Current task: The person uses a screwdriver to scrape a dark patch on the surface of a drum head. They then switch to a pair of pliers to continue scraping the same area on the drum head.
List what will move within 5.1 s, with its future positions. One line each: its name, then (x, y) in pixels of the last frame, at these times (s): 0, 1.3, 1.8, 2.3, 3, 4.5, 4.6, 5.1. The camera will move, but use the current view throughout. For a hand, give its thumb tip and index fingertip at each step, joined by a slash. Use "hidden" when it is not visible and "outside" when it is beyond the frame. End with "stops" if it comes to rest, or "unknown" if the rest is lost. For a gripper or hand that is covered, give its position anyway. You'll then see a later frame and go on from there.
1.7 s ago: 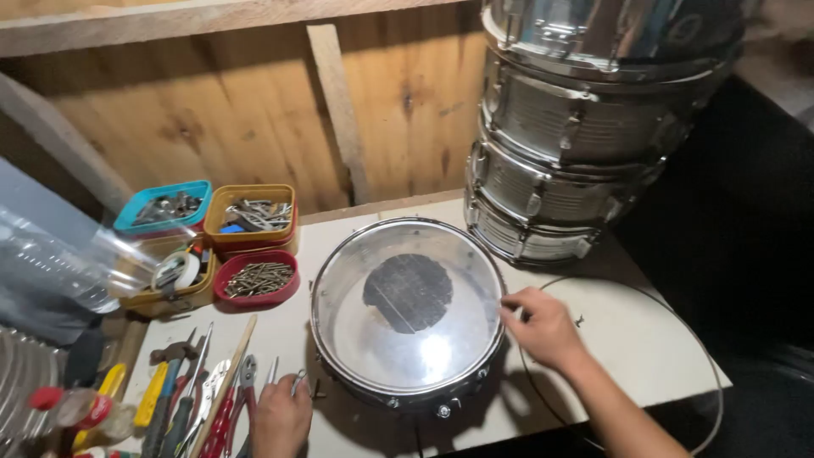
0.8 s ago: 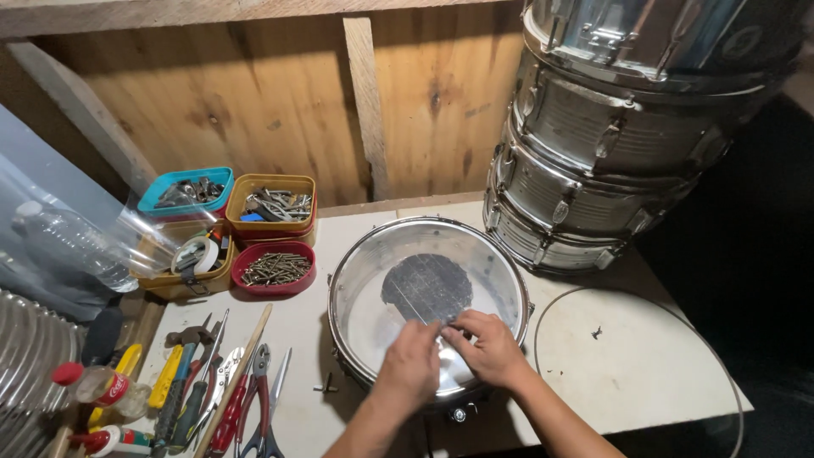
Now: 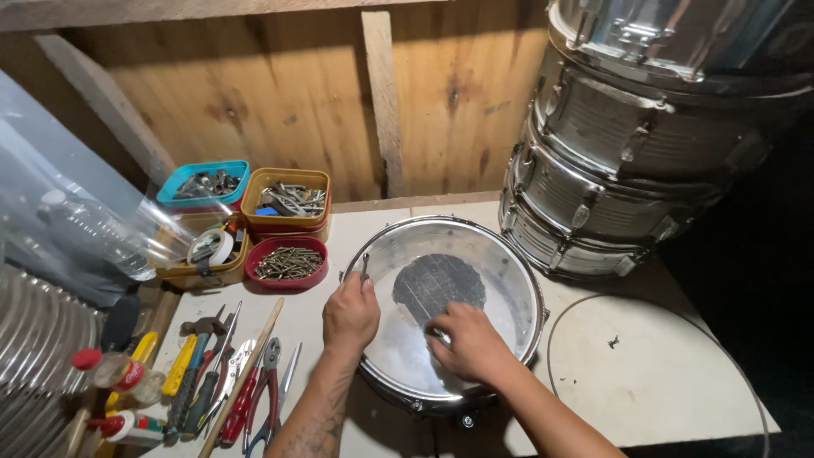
right hand: (427, 341)/(427, 331) (402, 304)/(396, 292) (402, 303)/(395, 292) (404, 304)/(401, 299) (404, 305)/(394, 294) stops

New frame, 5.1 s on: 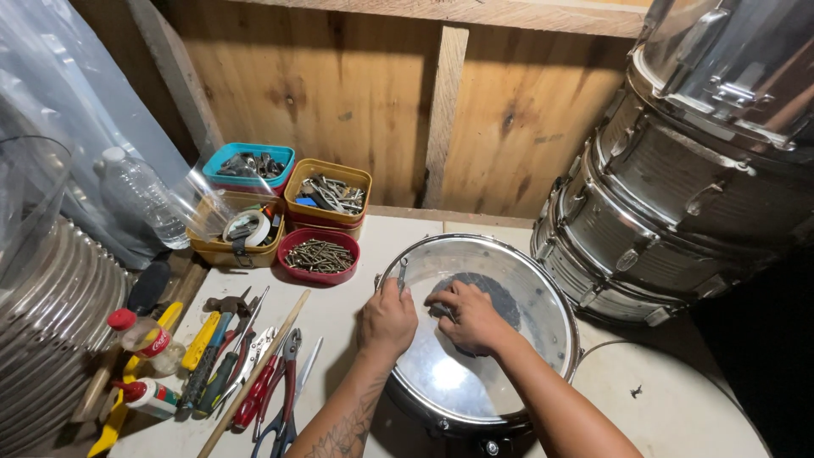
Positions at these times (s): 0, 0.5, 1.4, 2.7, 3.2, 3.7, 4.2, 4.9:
right hand: (443, 322)/(431, 307) (442, 321)/(435, 316) (433, 308)/(440, 309) (433, 310)/(439, 308) (434, 309)/(440, 309) (433, 308)/(440, 308) (433, 309)/(439, 310) (440, 317)/(429, 308)

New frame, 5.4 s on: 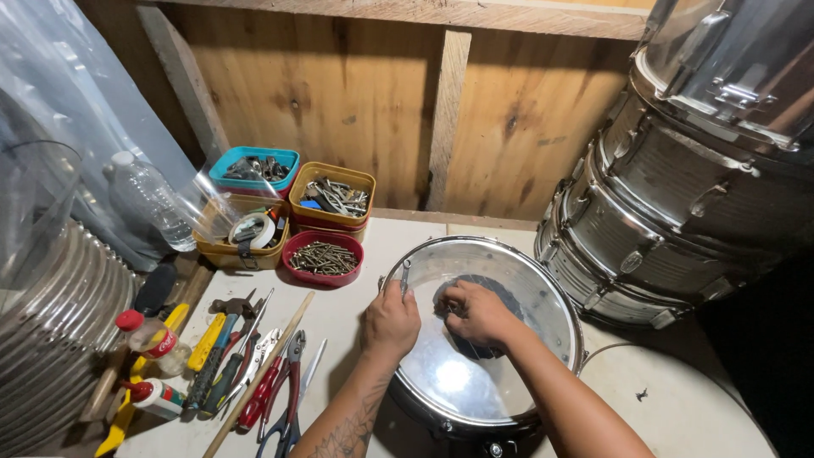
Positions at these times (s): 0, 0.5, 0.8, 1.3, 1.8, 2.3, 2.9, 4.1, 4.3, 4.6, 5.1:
right hand: (448, 319)/(442, 307) (447, 319)/(438, 309) (448, 317)/(435, 304) (439, 316)/(444, 310) (435, 308)/(442, 311) (437, 310)/(447, 308) (436, 311)/(443, 309) (434, 310)/(443, 307) (437, 309)/(446, 307) (436, 305)/(442, 308) (440, 303)/(447, 305)

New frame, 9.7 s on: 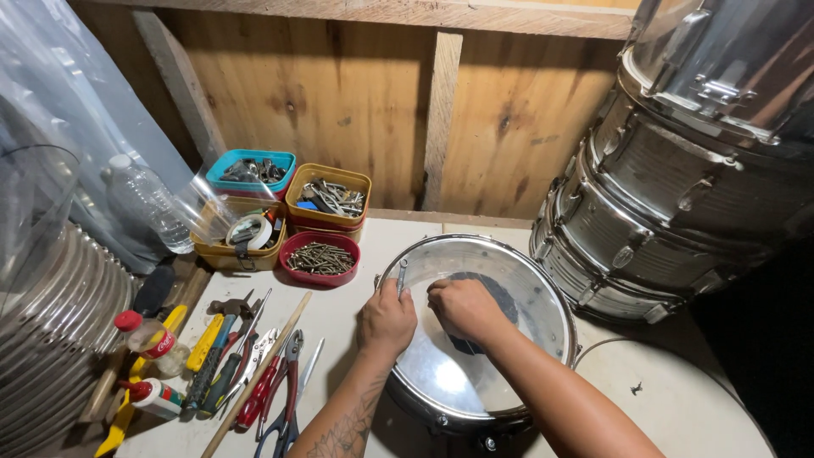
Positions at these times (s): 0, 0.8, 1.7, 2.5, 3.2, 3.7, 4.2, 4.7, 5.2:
right hand: (434, 305)/(440, 310) (437, 308)/(436, 306) (456, 292)/(462, 298) (609, 358)/(599, 353) (661, 417)/(648, 408) (649, 421)/(646, 419) (677, 414)/(673, 407) (649, 396)/(632, 381) (641, 403)/(654, 378)

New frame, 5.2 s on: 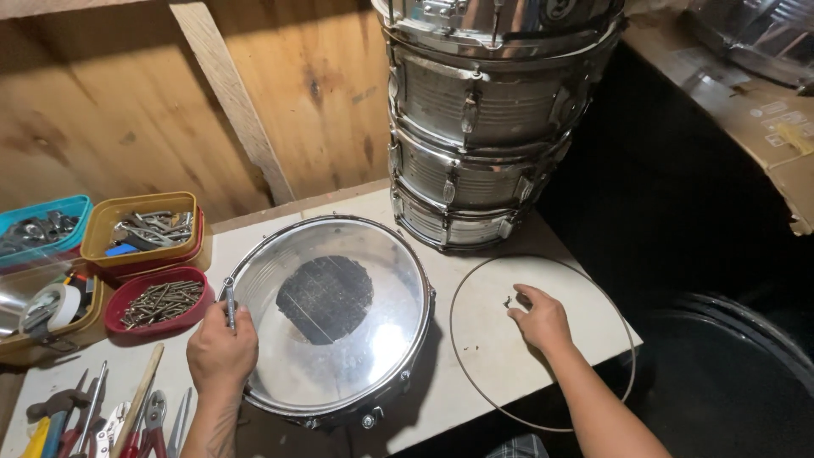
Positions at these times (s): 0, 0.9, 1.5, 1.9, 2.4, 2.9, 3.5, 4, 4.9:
snare drum with dark patch: (329, 318) (329, 318) (329, 318) (329, 318) (329, 318) (329, 318) (329, 318) (327, 323) (322, 337)
small silver wrench: (230, 304) (193, 317) (238, 457) (218, 442) (203, 457) stops
red-handled screwdriver: (135, 444) (135, 444) (135, 444) (135, 444) (135, 444) (135, 444) outside outside outside
wooden drumstick: (134, 413) (134, 413) (134, 413) (134, 413) (134, 413) outside (94, 455) outside outside
left hand: (240, 311)/(232, 309) (202, 315)/(202, 311) outside/(235, 445) (227, 441)/(222, 425) outside outside outside outside outside
right hand: (510, 313)/(515, 287) (514, 294)/(515, 276) (329, 368)/(327, 347) (323, 400)/(320, 362) (329, 388)/(335, 342) (333, 385)/(340, 345) (330, 388)/(340, 342) (350, 422)/(359, 376) (314, 442)/(357, 432)

